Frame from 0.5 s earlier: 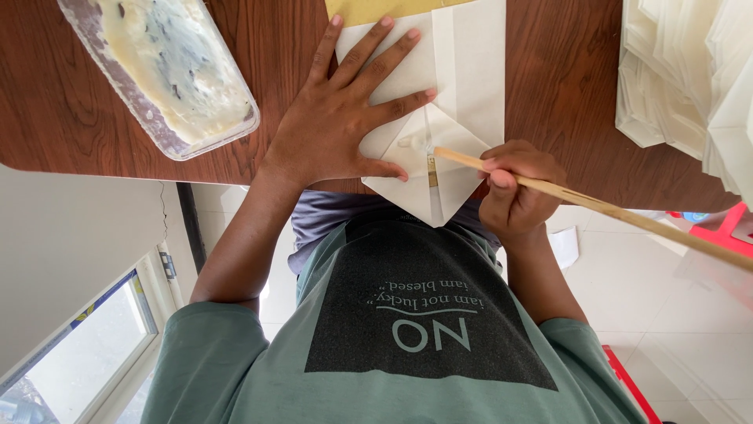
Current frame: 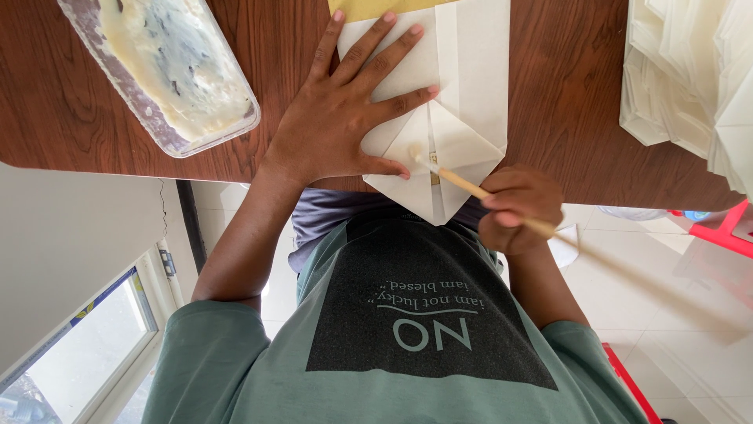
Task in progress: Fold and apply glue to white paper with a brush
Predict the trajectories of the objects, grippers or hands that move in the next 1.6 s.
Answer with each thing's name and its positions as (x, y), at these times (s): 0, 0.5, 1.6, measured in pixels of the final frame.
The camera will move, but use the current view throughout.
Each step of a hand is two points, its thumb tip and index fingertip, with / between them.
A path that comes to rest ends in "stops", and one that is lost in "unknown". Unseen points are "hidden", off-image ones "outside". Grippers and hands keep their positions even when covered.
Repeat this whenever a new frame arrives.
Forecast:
long wooden glue brush: (576, 247) (584, 214) (601, 114)
left hand: (417, 182)/(442, 87) (420, 183)/(439, 80) (414, 179)/(440, 102)
right hand: (505, 211)/(486, 197) (516, 188)/(499, 172) (581, 108)/(549, 113)

